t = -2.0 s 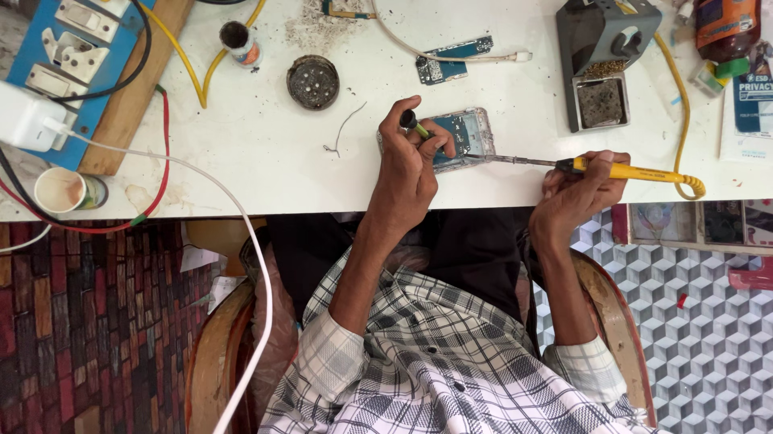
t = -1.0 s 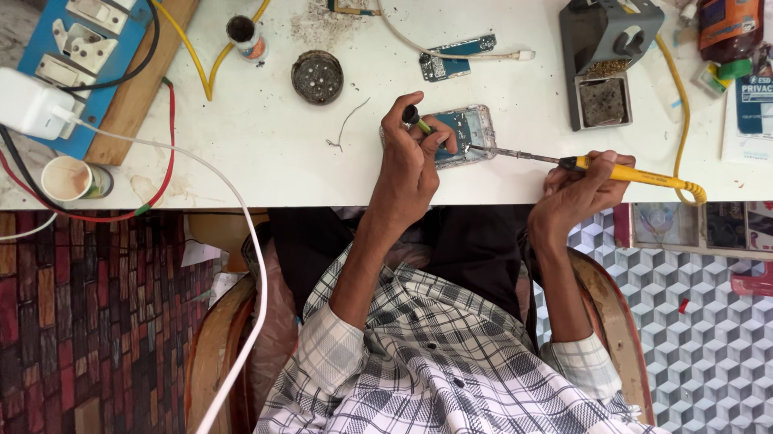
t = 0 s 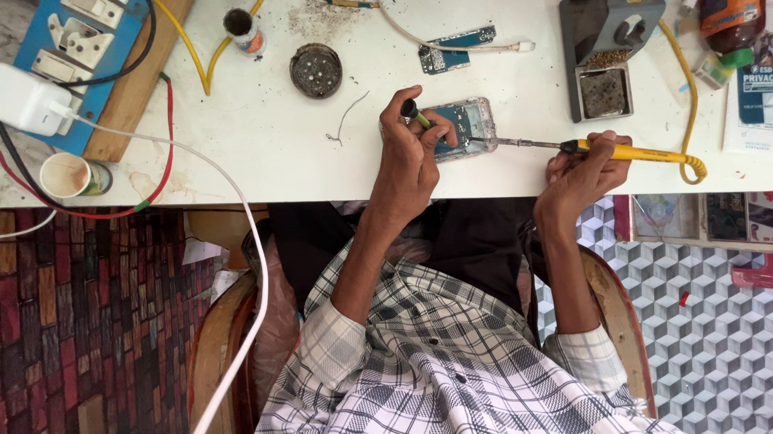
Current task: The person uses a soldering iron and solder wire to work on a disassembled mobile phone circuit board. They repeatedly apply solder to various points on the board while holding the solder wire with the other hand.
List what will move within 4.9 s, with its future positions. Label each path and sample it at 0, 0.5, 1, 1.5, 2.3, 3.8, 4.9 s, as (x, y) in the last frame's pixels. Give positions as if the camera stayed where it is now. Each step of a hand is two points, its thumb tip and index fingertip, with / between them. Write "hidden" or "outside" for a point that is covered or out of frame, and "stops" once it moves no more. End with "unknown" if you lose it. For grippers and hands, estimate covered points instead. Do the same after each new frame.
left hand: (438, 126)/(422, 92) (436, 127)/(419, 90) (434, 130)/(418, 91) (430, 130)/(414, 89) (428, 131)/(412, 90) (425, 126)/(409, 84) (423, 131)/(409, 80)
right hand: (612, 132)/(591, 146) (608, 123)/(584, 141) (601, 118)/(582, 134) (614, 125)/(594, 139) (608, 127)/(589, 141) (608, 130)/(590, 144) (608, 120)/(588, 135)

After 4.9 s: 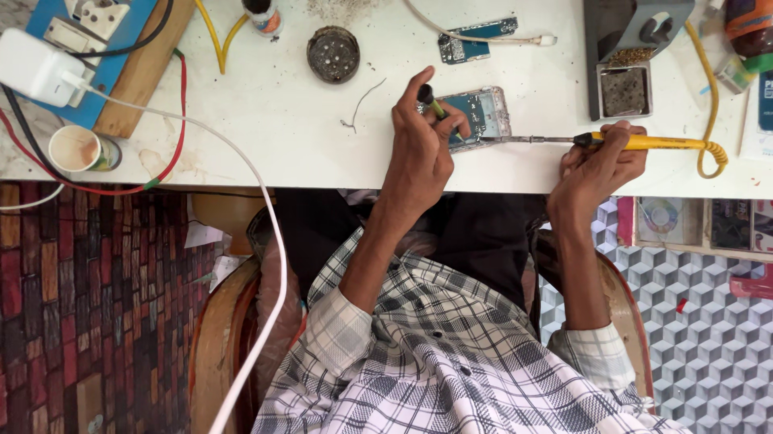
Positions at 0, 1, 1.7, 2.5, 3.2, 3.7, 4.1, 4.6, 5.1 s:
yellow soldering iron: (612, 141) (613, 137) (614, 131) (615, 127) (633, 144) (623, 136) (620, 135) (618, 134) (622, 146)
green and black screwdriver: (438, 110) (437, 109) (438, 108) (448, 103) (462, 106) (453, 122) (443, 119) stops
disassembled phone with blue circuit board: (457, 121) (456, 122) (457, 121) (457, 122) (475, 147) (467, 132) (461, 124) stops
left hand: (442, 126)/(433, 73) (438, 129)/(425, 68) (440, 129)/(423, 69) (451, 117)/(437, 56) (471, 113)/(465, 55) (455, 129)/(451, 78) (448, 127)/(440, 79) stops
right hand: (629, 123)/(607, 137) (631, 121)/(607, 134) (629, 113)/(604, 128) (629, 105)/(613, 134) (653, 123)/(629, 144) (640, 119)/(620, 135) (639, 117)/(616, 133) (637, 116)/(614, 132) (646, 132)/(623, 141)

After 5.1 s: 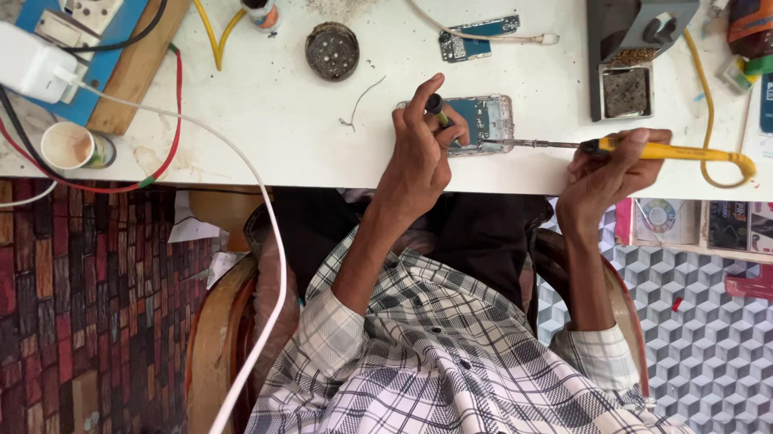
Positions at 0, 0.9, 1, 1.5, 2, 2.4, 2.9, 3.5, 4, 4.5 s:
yellow soldering iron: (623, 148) (619, 149) (616, 139) (558, 124) (595, 60) (603, 50) (608, 53) (653, 125) (639, 144) (642, 143)
green and black screwdriver: (443, 119) (445, 122) (445, 123) (443, 120) (446, 120) (449, 116) (449, 115) (447, 116) (464, 130) (478, 170)
disassembled phone with blue circuit board: (457, 125) (458, 129) (458, 129) (456, 130) (461, 129) (466, 128) (468, 124) (467, 125) (473, 125) (465, 125)
left hand: (449, 129)/(436, 79) (450, 130)/(442, 82) (451, 130)/(441, 83) (449, 128)/(439, 79) (446, 130)/(443, 82) (453, 128)/(444, 77) (449, 128)/(447, 74) (449, 128)/(445, 76) (470, 141)/(482, 126) (464, 157)/(490, 141)
right hand: (648, 134)/(624, 143) (632, 128)/(613, 138) (619, 116)/(610, 125) (500, 115)/(524, 121) (565, 51)/(568, 68) (588, 35)/(581, 64) (606, 42)/(600, 53) (683, 105)/(652, 123) (676, 124)/(640, 143) (677, 126)/(640, 141)

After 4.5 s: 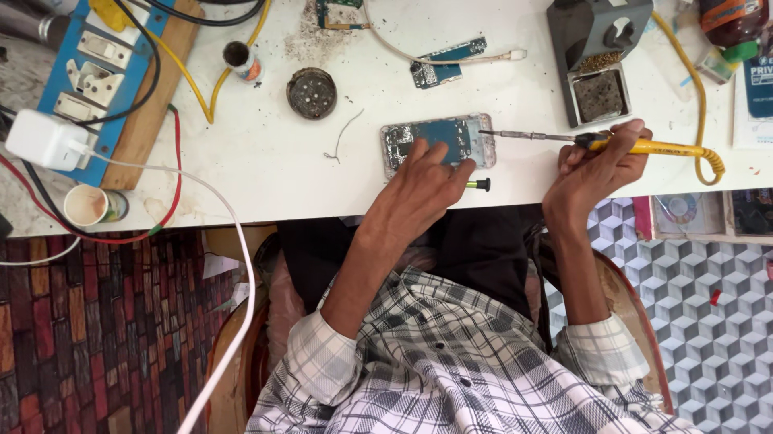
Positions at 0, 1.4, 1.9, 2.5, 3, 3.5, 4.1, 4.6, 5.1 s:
green and black screwdriver: (457, 184) (474, 170) (474, 171) (456, 170) (448, 166) (464, 165) (469, 167) (448, 143) (426, 121)
left hand: (442, 174)/(465, 156) (437, 163)/(468, 155) (437, 160)/(466, 155) (425, 157)/(442, 150) (428, 158)/(454, 160) (437, 148)/(446, 155) (442, 155)/(452, 152) (430, 132)/(445, 129) (438, 122)/(442, 84)
right hand: (643, 124)/(613, 141) (642, 131)/(612, 146) (640, 130)/(612, 146) (651, 134)/(618, 146) (650, 133)/(619, 146) (648, 136)/(618, 150) (651, 143)/(621, 147) (652, 139)/(622, 142) (657, 137)/(627, 139)

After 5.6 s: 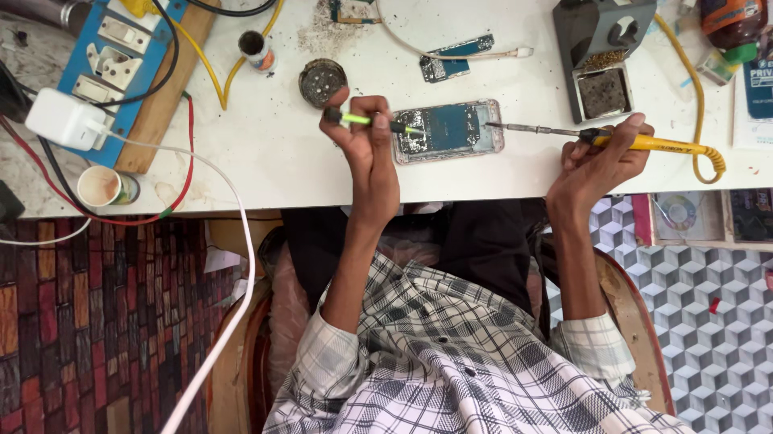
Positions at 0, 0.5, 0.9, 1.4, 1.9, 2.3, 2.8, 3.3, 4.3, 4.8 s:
yellow soldering iron: (617, 140) (620, 140) (622, 141) (625, 141) (625, 142) (629, 136) (613, 141) (604, 128) (601, 127) (598, 124)
green and black screwdriver: (377, 123) (384, 137) (420, 167) (381, 112) (399, 113) (389, 120) (407, 118) (399, 130) (373, 130) (376, 128)
left hand: (380, 117)/(353, 89) (358, 113)/(373, 96) (405, 151)/(414, 148) (383, 99)/(389, 108) (401, 101)/(405, 112) (391, 110)/(410, 101) (411, 108)/(438, 101) (412, 120)/(412, 104) (383, 123)/(391, 97) (386, 121)/(396, 109)
right hand: (644, 119)/(618, 142) (644, 119)/(622, 140) (646, 118)/(621, 136) (645, 120)/(621, 136) (647, 118)/(622, 137) (655, 122)/(629, 127) (634, 122)/(613, 138) (616, 104)/(597, 118) (612, 103)/(596, 125) (609, 102)/(594, 123)

